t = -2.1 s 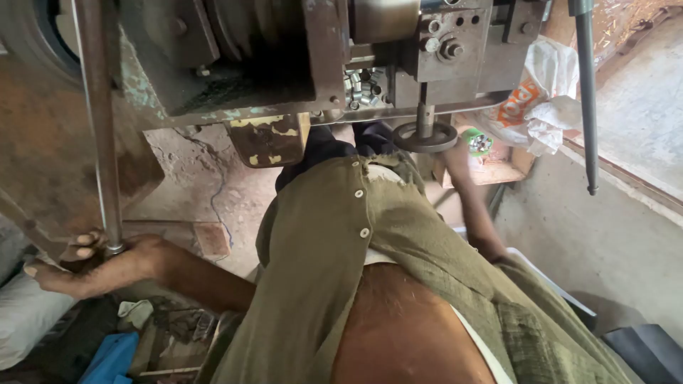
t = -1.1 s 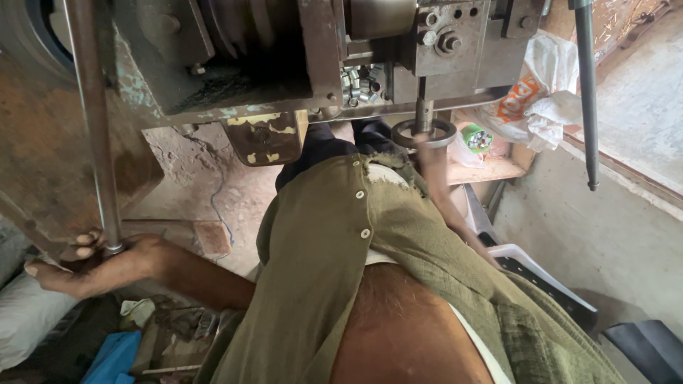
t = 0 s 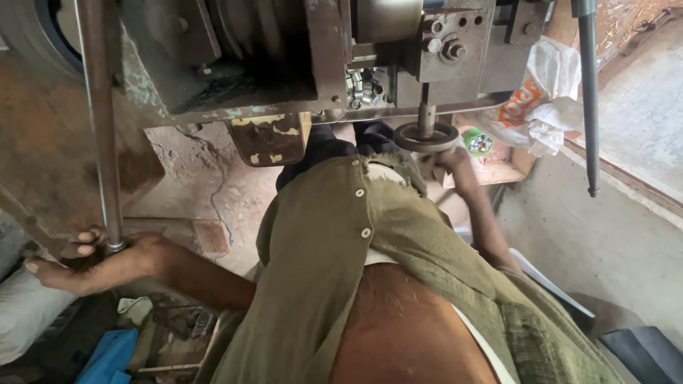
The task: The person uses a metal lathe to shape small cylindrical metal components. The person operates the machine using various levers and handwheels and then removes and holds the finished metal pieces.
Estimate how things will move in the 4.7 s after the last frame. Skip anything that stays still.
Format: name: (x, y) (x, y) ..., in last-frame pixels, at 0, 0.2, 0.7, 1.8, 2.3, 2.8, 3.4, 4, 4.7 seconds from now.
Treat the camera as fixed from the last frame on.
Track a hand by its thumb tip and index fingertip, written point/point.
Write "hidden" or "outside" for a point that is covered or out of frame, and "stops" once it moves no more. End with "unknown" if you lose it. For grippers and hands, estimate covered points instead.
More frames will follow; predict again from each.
left hand: (47, 280)/(31, 253) (38, 279)/(40, 250) (38, 275)/(47, 253) (67, 279)/(55, 253) (41, 279)/(29, 255) (36, 278)/(34, 255) (43, 280)/(38, 254) (39, 278)/(38, 256) (53, 283)/(23, 259)
right hand: (434, 154)/(426, 153) (398, 151)/(409, 137) (473, 127)/(435, 135) (395, 150)/(397, 146) (431, 155)/(431, 138) (450, 132)/(426, 142) (468, 133)/(439, 139) (419, 162)/(412, 161) (436, 145)/(432, 140)

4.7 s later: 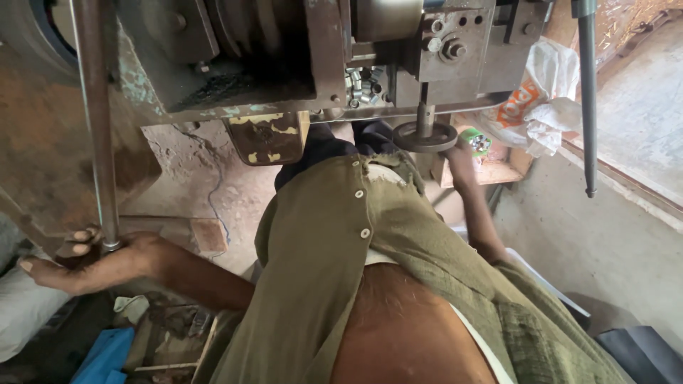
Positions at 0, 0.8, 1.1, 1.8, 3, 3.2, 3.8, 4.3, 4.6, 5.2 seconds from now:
left hand: (48, 283)/(17, 259) (42, 277)/(29, 253) (43, 280)/(25, 254) (61, 286)/(51, 259) (36, 283)/(25, 253) (41, 283)/(18, 259) (39, 277)/(19, 257) (54, 277)/(44, 252) (38, 279)/(20, 259) (37, 276)/(22, 256)
right hand: (435, 147)/(430, 142) (472, 134)/(436, 140) (453, 136)/(435, 146) (401, 152)/(395, 135) (468, 133)/(432, 139) (472, 131)/(438, 139) (441, 151)/(432, 152) (404, 146)/(398, 136) (439, 146)/(432, 134) (469, 131)/(431, 137)

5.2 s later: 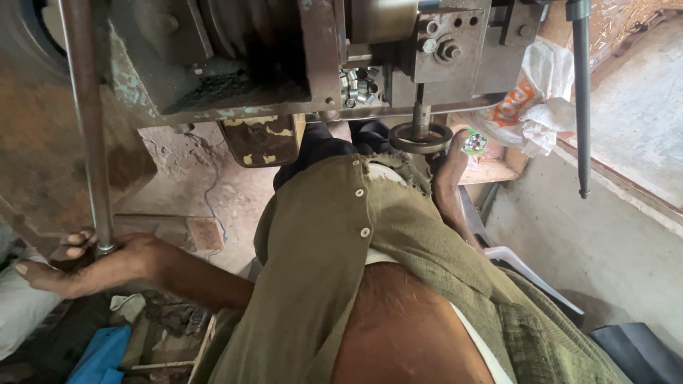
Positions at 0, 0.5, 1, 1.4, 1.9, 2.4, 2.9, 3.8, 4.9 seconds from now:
long steel lever: (92, 124) (96, 124) (104, 126) (114, 122) (98, 117) (95, 109) (90, 113) (85, 96) (97, 98)
left hand: (34, 277)/(18, 257) (30, 275)/(22, 255) (55, 282)/(49, 253) (65, 279)/(47, 254) (35, 277)/(31, 255) (33, 276)/(23, 252) (32, 276)/(25, 254) (27, 273)/(35, 251) (73, 273)/(35, 261)
right hand: (468, 131)/(430, 137) (394, 151)/(392, 141) (396, 152)/(397, 138) (395, 142)/(394, 135) (412, 161)/(411, 160) (446, 138)/(424, 159) (474, 136)/(434, 143) (433, 147)/(425, 146) (394, 154)/(389, 137)

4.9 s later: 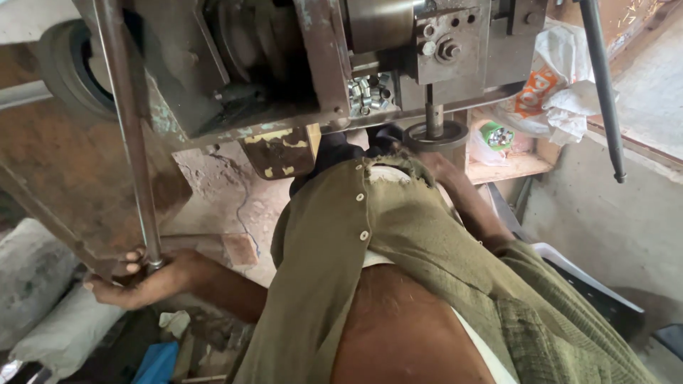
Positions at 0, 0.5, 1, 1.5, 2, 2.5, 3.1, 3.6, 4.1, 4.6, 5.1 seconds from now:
long steel lever: (131, 130) (150, 140) (148, 143) (127, 135) (126, 140) (124, 141) (128, 143) (138, 144) (126, 146) (136, 142) (134, 142)
left hand: (117, 286)/(87, 276) (145, 267)/(115, 273) (156, 253)/(126, 279) (92, 288)/(92, 270) (87, 293)/(84, 273) (89, 290)/(88, 272) (90, 291)/(89, 267) (141, 259)/(112, 284) (92, 299)/(70, 276) (92, 291)/(92, 272) (93, 290)/(89, 269)
right hand: (409, 158)/(403, 141) (425, 144)/(421, 136) (410, 143)/(407, 137) (447, 144)/(443, 133) (471, 139)/(438, 149) (488, 135)/(453, 154) (431, 135)/(431, 125) (437, 143)/(426, 135) (440, 141)/(439, 134) (474, 139)/(446, 135) (483, 137)/(451, 155)

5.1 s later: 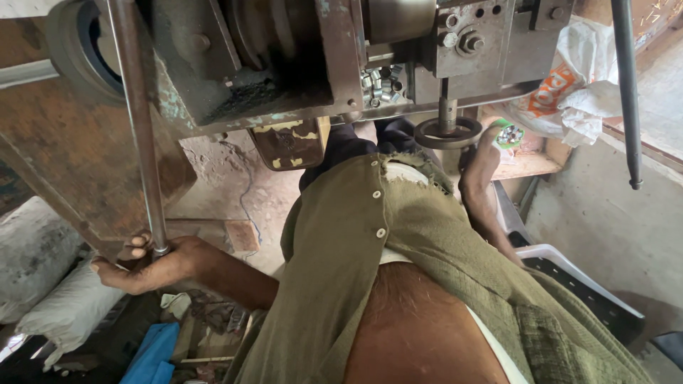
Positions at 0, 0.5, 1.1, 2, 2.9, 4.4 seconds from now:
right hand: (498, 131)/(463, 148) (464, 149)/(453, 150) (424, 141)/(416, 125) (495, 130)/(459, 134) (453, 160)/(442, 160) (503, 127)/(463, 138)

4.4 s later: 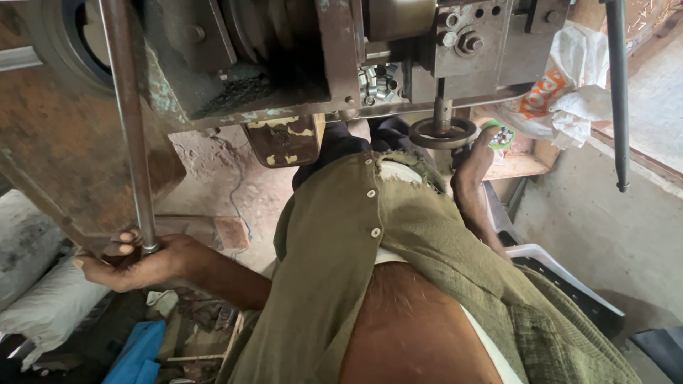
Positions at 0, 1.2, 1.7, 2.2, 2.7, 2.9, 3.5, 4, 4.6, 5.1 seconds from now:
long steel lever: (132, 123) (132, 126) (133, 124) (132, 125) (134, 131) (140, 134) (135, 139) (136, 128) (133, 130) (145, 142)
left hand: (86, 271)/(86, 247) (128, 254)/(85, 268) (84, 269)/(89, 248) (81, 270)/(85, 250) (86, 273)/(83, 249) (92, 276)/(84, 244) (131, 240)/(88, 272) (91, 277)/(89, 251) (114, 263)/(81, 263) (128, 228)/(88, 267)
right hand: (499, 129)/(459, 139) (427, 145)/(429, 130) (421, 147)/(424, 137) (497, 131)/(457, 136) (435, 135)/(426, 129) (452, 157)/(445, 158) (427, 157)/(418, 150) (450, 132)/(440, 144) (498, 127)/(459, 129) (426, 140)/(425, 127)

